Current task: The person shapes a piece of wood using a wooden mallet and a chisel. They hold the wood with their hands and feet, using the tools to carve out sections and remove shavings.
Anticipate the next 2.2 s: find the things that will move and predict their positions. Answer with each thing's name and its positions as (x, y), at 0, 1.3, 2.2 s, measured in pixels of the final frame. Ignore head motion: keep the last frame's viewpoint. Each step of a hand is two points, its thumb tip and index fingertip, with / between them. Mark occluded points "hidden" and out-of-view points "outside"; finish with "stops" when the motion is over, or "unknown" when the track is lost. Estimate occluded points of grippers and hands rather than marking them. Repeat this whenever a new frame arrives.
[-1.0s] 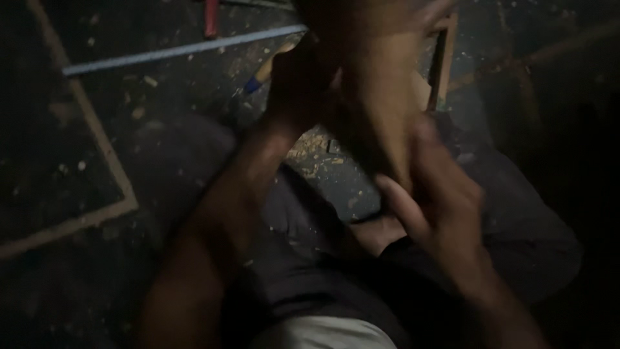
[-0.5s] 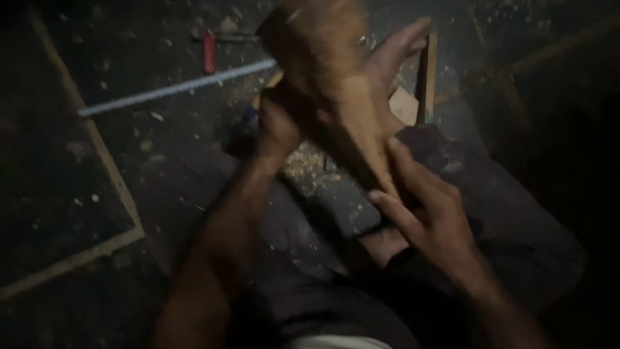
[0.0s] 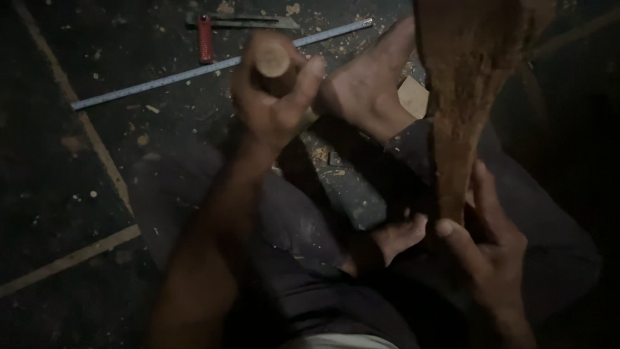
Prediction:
wooden mallet: (467, 78) (346, 87) (428, 74)
left hand: (316, 64)/(295, 60) (342, 99)/(333, 103) (310, 84)/(302, 80)
right hand: (442, 219)/(482, 165) (386, 207)/(407, 145) (418, 225)/(457, 165)

